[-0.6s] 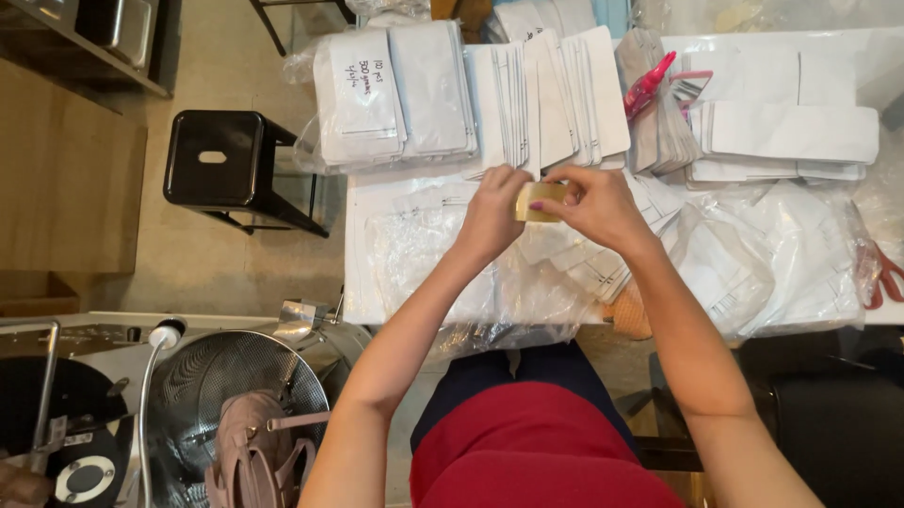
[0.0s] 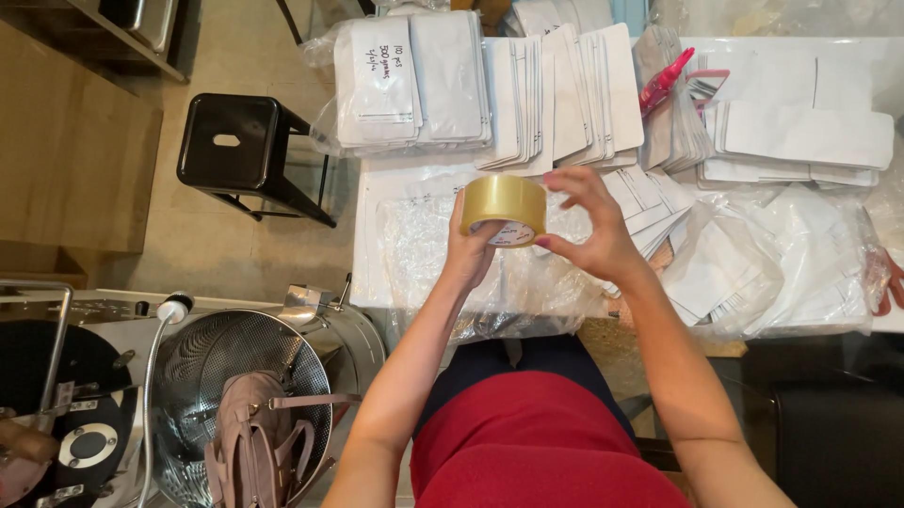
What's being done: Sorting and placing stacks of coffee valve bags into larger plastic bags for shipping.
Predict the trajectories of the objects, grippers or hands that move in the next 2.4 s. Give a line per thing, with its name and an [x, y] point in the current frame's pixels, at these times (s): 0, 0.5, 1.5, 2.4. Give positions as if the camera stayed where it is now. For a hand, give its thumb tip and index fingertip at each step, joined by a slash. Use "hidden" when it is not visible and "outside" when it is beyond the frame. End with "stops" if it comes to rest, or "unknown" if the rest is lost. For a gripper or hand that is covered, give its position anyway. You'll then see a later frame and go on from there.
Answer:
roll of clear packing tape: [504, 210] [500, 234] [512, 268] [507, 269]
left hand: [510, 217]/[485, 194] [506, 238]/[510, 211] [506, 244]/[526, 252] [517, 300]/[516, 255]
right hand: [534, 239]/[545, 178] [505, 274]/[511, 244] [517, 304]/[514, 274] [529, 260]/[515, 269]

